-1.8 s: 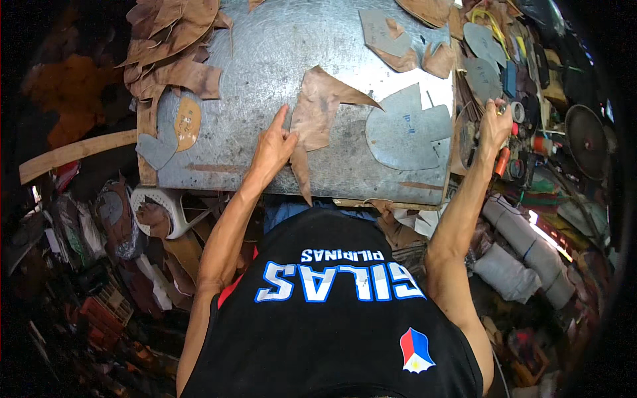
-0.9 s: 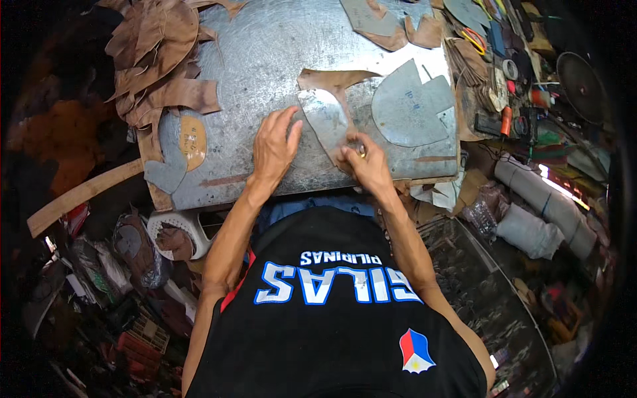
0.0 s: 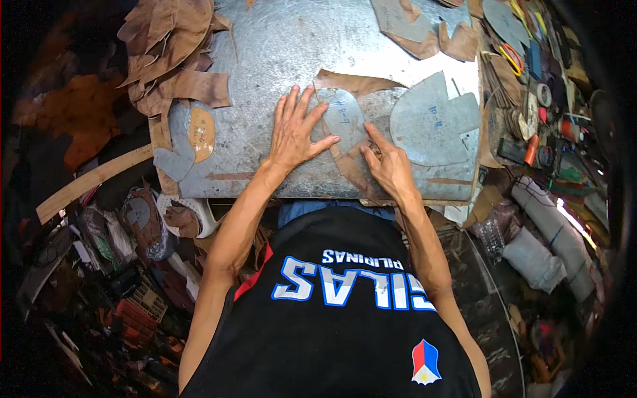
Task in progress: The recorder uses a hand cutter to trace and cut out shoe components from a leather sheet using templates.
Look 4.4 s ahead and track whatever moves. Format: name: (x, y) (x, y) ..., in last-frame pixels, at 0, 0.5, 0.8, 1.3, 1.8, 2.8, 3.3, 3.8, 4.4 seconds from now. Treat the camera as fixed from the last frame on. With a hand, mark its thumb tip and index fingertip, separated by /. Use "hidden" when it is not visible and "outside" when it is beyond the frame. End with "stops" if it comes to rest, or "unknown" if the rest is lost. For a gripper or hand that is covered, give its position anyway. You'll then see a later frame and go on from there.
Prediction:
hand cutter with dark handle: (376, 151) (372, 151) (372, 150) (418, 166) (336, 112) hidden hidden (343, 123) (342, 139)
right hand: (366, 149)/(368, 125) (365, 152)/(367, 128) (365, 149)/(368, 123) (420, 129)/(418, 121) (340, 120)/(342, 106) (328, 107)/(332, 99) (326, 110)/(331, 102) (348, 135)/(350, 123) (347, 145)/(346, 135)

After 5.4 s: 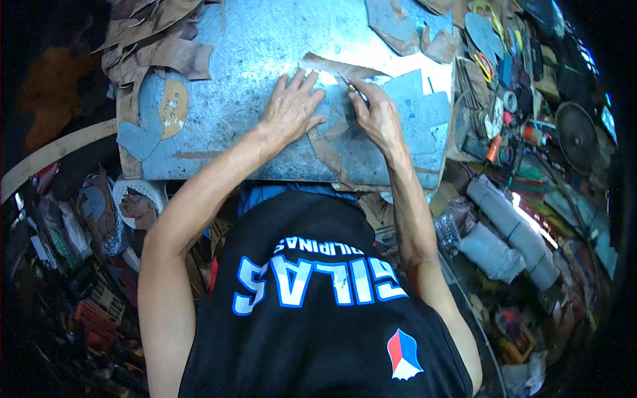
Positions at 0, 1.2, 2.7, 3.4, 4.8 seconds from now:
hand cutter with dark handle: (355, 91) hidden (344, 91) hidden (294, 169)
pointed brown leather scrap: (343, 68) (310, 59) (347, 67) stops
left hand: (320, 118)/(317, 94) (323, 120)/(318, 96) (323, 121)/(318, 96) (317, 116)/(334, 100) (330, 111)/(348, 96)
right hand: (356, 94)/(354, 82) (326, 74)/(318, 66) (351, 100)/(350, 91) (348, 124)/(348, 116) (309, 149)/(313, 151)

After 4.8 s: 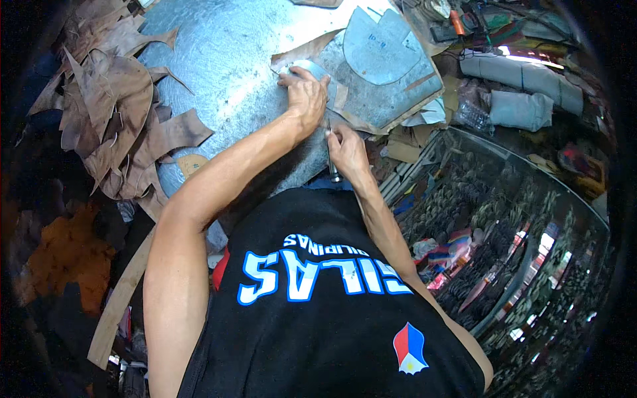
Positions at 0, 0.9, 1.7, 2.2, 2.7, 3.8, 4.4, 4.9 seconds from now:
hand cutter with dark handle: (331, 155) (424, 162) (342, 85) (453, 2) (435, 16) hidden hidden hidden
small rounded grey template: (316, 75) (316, 75) (313, 84) outside outside stops
narrow brown leather offcut: (350, 116) (413, 147) hidden hidden hidden hidden hidden hidden
left hand: (321, 92)/(324, 71) (315, 88)/(309, 68) (305, 88)/(277, 58) (297, 87)/(274, 66) (271, 82)/(271, 66) (290, 28)/(273, 14) (292, 29)/(275, 18) unknown
right hand: (331, 132)/(334, 131) (421, 157)/(430, 155) (330, 86)/(334, 83) outside (423, 11)/(420, 8) (430, 3)/outside outside outside

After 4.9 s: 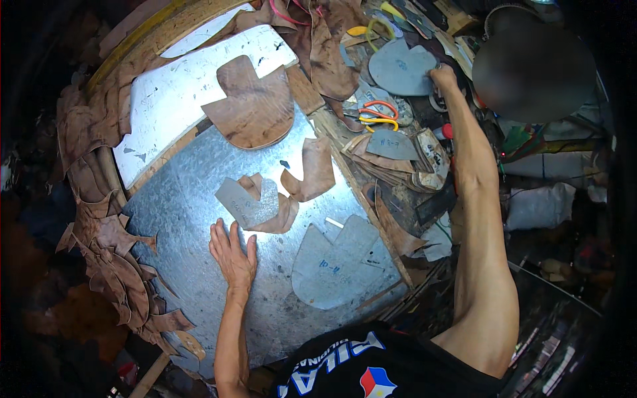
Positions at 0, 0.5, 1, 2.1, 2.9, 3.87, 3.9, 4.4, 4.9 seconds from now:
hand cutter with dark handle: hidden hidden hidden (323, 309) (325, 309) (338, 308) (338, 306) (308, 256) (379, 325)
long brown leather sheet: (330, 60) (322, 46) (226, 199) (290, 258) (290, 258) (290, 258) (290, 258) (299, 197) (361, 310)
right hand: (425, 73)/(431, 70) (348, 72)/(350, 77) (404, 128)/(400, 108) (289, 306)/(296, 297) (294, 309)/(286, 293) (332, 287)/(328, 284) (333, 284)/(327, 281) (293, 232)/(302, 231) (368, 318)/(367, 317)

